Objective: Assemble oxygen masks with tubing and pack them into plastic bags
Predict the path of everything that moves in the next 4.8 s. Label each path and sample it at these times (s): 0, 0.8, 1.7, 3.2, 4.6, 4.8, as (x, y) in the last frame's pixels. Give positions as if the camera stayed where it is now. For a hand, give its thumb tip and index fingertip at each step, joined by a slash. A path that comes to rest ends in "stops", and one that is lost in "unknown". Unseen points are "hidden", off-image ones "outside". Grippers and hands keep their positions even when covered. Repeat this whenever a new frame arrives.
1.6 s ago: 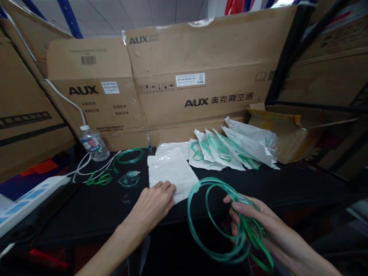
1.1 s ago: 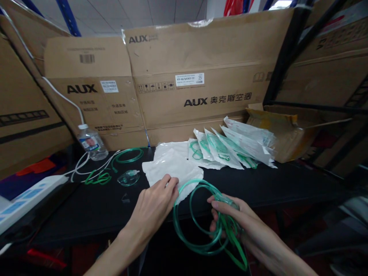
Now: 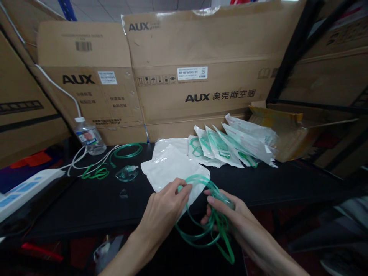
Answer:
oxygen mask with coiled green tubing and strap: (207, 212) (202, 199) (195, 194) (180, 182) (176, 171) (177, 179)
white and clear plastic bag: (174, 173) (174, 168) (165, 167) (165, 167) (175, 165) (177, 173)
left hand: (186, 193)/(191, 188) (192, 197)/(196, 192) (193, 194)/(199, 185) (198, 197)/(205, 190) (189, 197)/(194, 187) (178, 202)/(184, 194)
right hand: (210, 196)/(205, 198) (202, 193)/(198, 182) (196, 195)/(195, 180) (197, 193)/(194, 185) (183, 187)/(185, 180) (185, 183)/(186, 180)

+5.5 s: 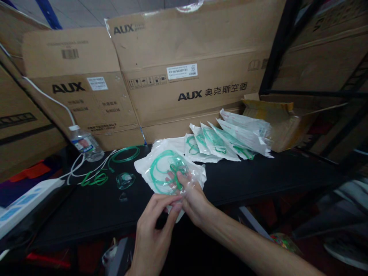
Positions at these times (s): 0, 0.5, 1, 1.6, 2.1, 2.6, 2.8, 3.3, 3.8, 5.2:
oxygen mask with coiled green tubing and strap: (170, 172) (162, 173) (158, 169) (190, 142) (244, 98) hidden hidden hidden hidden hidden
white and clear plastic bag: (169, 173) (162, 176) (158, 173) (191, 145) (239, 98) (250, 123) stops
left hand: (176, 206)/(180, 201) (160, 175)/(163, 167) (155, 169)/(155, 162) (180, 138)/(184, 136) (191, 146)/(187, 143) unknown
right hand: (175, 169)/(176, 164) (170, 172)/(170, 164) (189, 185)/(180, 186) (203, 148)/(204, 139) (247, 106)/(245, 97) (243, 123)/(231, 121) (221, 146)/(212, 151) (204, 181)/(204, 192) stops

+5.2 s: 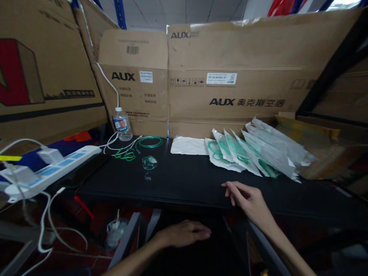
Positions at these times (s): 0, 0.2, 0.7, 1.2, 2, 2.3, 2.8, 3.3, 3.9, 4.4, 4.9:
left hand: (211, 235)/(215, 233) (210, 234)/(213, 232) (209, 236)/(213, 234) (206, 232)/(207, 230) (207, 231)/(209, 232) (207, 231)/(209, 230) (206, 233)/(208, 231) (205, 226)/(204, 226) (200, 225)/(197, 225) (202, 236)/(204, 228) (179, 199)/(175, 210)
right hand: (226, 183)/(223, 193) (226, 183)/(223, 193) (226, 183)/(222, 191) (225, 184)/(222, 193) (228, 183)/(223, 191) (228, 183)/(223, 192) (225, 184)/(223, 192) (230, 179)/(224, 189) (235, 178)/(228, 189) (226, 176)/(221, 187) (144, 160)/(150, 152)

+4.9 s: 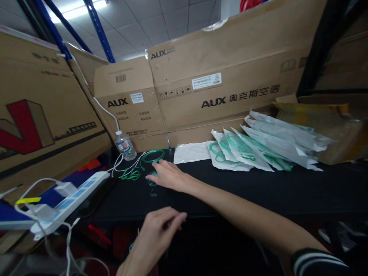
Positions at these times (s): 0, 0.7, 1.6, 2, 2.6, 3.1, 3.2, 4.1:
clear green oxygen mask: (152, 180) (204, 187) (205, 196) (205, 197) (206, 197) (206, 195) (206, 194) (196, 186)
small metal nose clip: (153, 194) (175, 183) (194, 192) (195, 194) (198, 194) (196, 193) (194, 190) (191, 182)
left hand: (182, 215)/(182, 227) (172, 187)/(175, 189) (196, 197)/(197, 190) (194, 195)/(197, 193) (198, 197)/(198, 193) (196, 194)/(195, 189) (195, 191)/(192, 188) (189, 184)/(189, 178)
right hand: (146, 178)/(151, 169) (205, 193)/(200, 183) (203, 200)/(200, 193) (203, 201)/(199, 193) (203, 201)/(199, 195) (205, 202)/(199, 192) (204, 203)/(198, 191) (195, 191)/(195, 180)

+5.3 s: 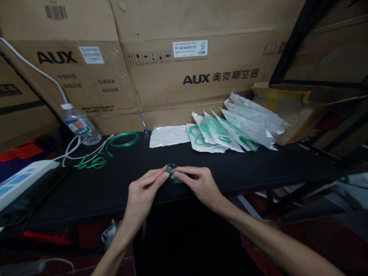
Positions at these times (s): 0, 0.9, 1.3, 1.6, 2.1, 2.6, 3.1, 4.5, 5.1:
clear green oxygen mask: (173, 172) (172, 172) (174, 181) (176, 185) (177, 185) (173, 175) (171, 174) (171, 175) (175, 175)
small metal nose clip: (170, 172) (171, 173) (172, 179) (172, 182) (173, 181) (170, 174) (171, 174) hidden (167, 174)
left hand: (169, 175)/(170, 169) (170, 176)/(170, 171) (170, 179)/(170, 174) (168, 183)/(170, 178) (168, 183)/(168, 177) (167, 177)/(169, 173) (169, 178)/(172, 179) (165, 173)/(171, 173) (154, 170)/(156, 168)
right hand: (174, 175)/(170, 170) (174, 177)/(167, 174) (175, 184)/(170, 183) (178, 184)/(175, 188) (179, 182)/(175, 186) (175, 180)/(171, 177) (175, 181)/(169, 176) (171, 195)/(169, 165) (173, 181)/(173, 169)

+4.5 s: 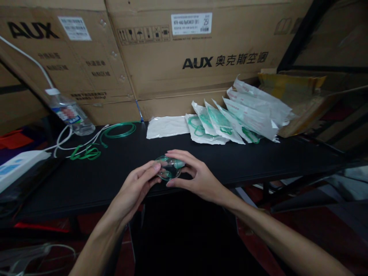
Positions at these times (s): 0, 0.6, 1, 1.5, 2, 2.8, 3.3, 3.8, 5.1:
clear green oxygen mask: (168, 167) (173, 167) (170, 171) (179, 159) (186, 153) (182, 154) (183, 155) (181, 155) (178, 158)
small metal nose clip: hidden (164, 165) (162, 169) (172, 155) (181, 147) (177, 150) (177, 149) (176, 149) (175, 153)
green elastic strap: (85, 153) (85, 153) (85, 154) (135, 172) (126, 165) (134, 175) (134, 176) (134, 176) (158, 175)
left hand: (162, 165)/(169, 165) (150, 161)/(153, 160) (112, 158)/(108, 154) (154, 183)/(160, 175) (165, 167)/(175, 165) (173, 165)/(176, 165) (174, 166)/(176, 166) (173, 165)/(176, 164) (174, 172)/(177, 163)
right hand: (168, 188)/(166, 157) (170, 173)/(170, 161) (169, 176)/(169, 165) (177, 162)/(178, 155) (186, 152)/(185, 153) (178, 161)/(183, 151) (178, 162)/(185, 152) (179, 163)/(184, 153) (176, 167)/(174, 169)

